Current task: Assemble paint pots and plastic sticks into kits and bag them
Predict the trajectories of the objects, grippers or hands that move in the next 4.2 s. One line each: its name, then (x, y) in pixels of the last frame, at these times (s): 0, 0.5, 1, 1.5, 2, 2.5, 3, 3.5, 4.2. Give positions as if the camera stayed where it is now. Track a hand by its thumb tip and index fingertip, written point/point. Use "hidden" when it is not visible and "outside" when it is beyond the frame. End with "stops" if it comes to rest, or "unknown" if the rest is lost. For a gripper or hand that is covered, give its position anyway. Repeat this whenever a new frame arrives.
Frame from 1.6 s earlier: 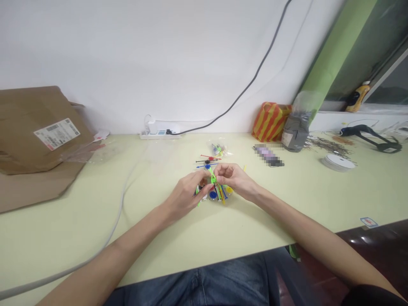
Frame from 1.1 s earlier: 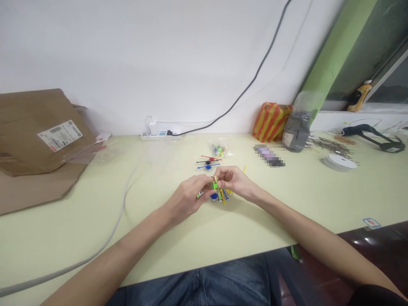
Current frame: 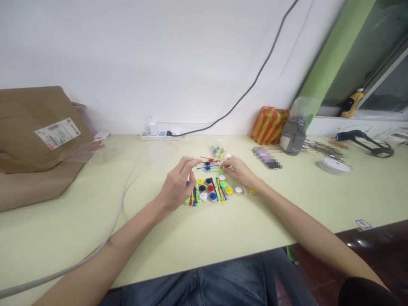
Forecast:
white round plastic pot: (238, 190) (238, 190) (223, 174) (209, 178) stops
white plastic stick: (245, 190) (245, 190) (245, 190) (245, 190) (247, 188) (244, 184) (250, 157) (235, 156) (215, 176)
left hand: (192, 174)/(204, 163) (194, 175)/(206, 165) (211, 185)/(214, 173) (209, 183)/(210, 178) (207, 181)/(210, 176) (207, 181)/(210, 174) (207, 182)/(210, 176) (207, 183)/(210, 177) (208, 181)/(206, 180)
right hand: (223, 170)/(220, 171) (239, 194)/(237, 191) (225, 174)/(225, 175) (230, 172)/(232, 172) (244, 183)/(242, 184) (239, 178)/(239, 180) (244, 154)/(246, 156) (241, 153)/(243, 155) (211, 177)/(212, 177)

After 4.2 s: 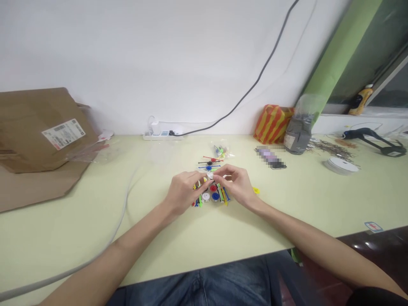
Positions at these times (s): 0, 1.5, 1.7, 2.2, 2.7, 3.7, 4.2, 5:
white round plastic pot: (210, 176) (211, 178) (212, 179) (230, 156) (229, 162) stops
white plastic stick: (218, 176) (205, 174) (207, 175) (233, 157) (230, 162) stops
yellow round plastic pot: (256, 190) (256, 190) (256, 190) (256, 190) (256, 190) (262, 192) (243, 187) (208, 176)
left hand: (211, 181)/(209, 180) (212, 182)/(209, 185) (212, 184)/(210, 184) (193, 172)/(201, 167) (192, 173)/(201, 169) (194, 174)/(202, 172) (198, 177)/(205, 176) (208, 180)/(206, 179)
right hand: (213, 177)/(214, 177) (216, 193)/(213, 182) (214, 181)/(211, 179) (236, 160)/(233, 160) (234, 164)/(229, 163) (254, 193)/(259, 186) (253, 200)/(256, 195) (241, 182)/(244, 181)

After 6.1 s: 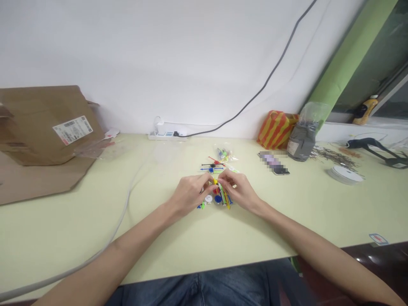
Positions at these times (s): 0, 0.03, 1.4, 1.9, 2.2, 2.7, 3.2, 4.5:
yellow round plastic pot: (215, 181) (215, 181) (207, 177) (210, 175) (210, 174) (209, 173) (217, 182) (216, 185)
yellow plastic stick: (213, 177) (213, 177) hidden (215, 175) (215, 175) (218, 174) (219, 181) (217, 186)
left hand: (216, 186)/(211, 187) (216, 186)/(211, 187) (211, 179)/(208, 177) (210, 179)/(208, 176) (210, 178)/(208, 176) (208, 177)/(206, 175) (211, 183)/(213, 183) (212, 186)/(217, 186)
right hand: (218, 180)/(220, 186) (218, 180)/(220, 187) (220, 188)/(219, 190) (218, 187)/(218, 190) (218, 186)/(218, 189) (225, 173)/(227, 177) (221, 176)/(220, 178) (217, 182)/(225, 187)

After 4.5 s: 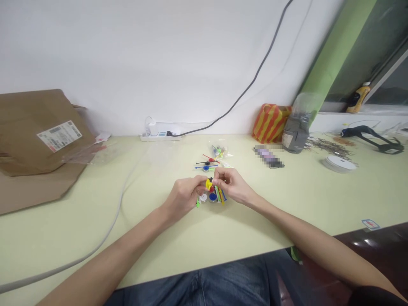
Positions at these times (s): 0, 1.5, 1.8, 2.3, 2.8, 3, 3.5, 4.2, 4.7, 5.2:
yellow round plastic pot: (208, 184) (205, 173) stops
yellow plastic stick: (210, 184) (204, 172) stops
left hand: (204, 185)/(209, 185) (185, 171)/(193, 162) (186, 172)/(194, 163) (179, 172)/(181, 175) (167, 173)/(167, 176) (167, 176)/(165, 176) (168, 178)/(168, 177) (170, 177)/(169, 176) (171, 177)/(175, 179) (174, 177)/(178, 180)
right hand: (209, 180)/(218, 185) (209, 171)/(208, 174) (208, 168)/(208, 169) (241, 159)/(237, 155) (248, 166)/(241, 163) (246, 166)/(238, 163) (231, 165)/(229, 162) (238, 164)/(233, 159) stops

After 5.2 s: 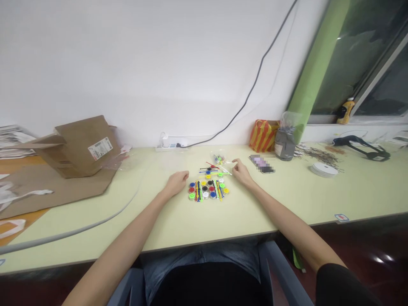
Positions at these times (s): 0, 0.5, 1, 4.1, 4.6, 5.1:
left hand: (183, 180)/(186, 182) (183, 177)/(189, 177) (185, 180)/(194, 171) unknown

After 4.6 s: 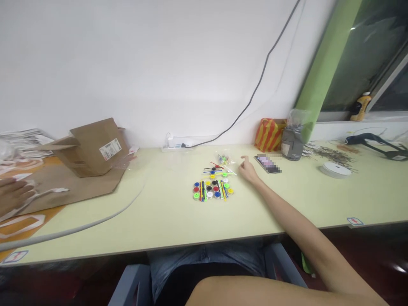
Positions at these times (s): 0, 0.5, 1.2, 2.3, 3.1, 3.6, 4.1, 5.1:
clear plastic bag: (177, 161) (177, 161) (177, 162) (199, 160) (199, 162) (199, 164) (202, 162) (200, 170)

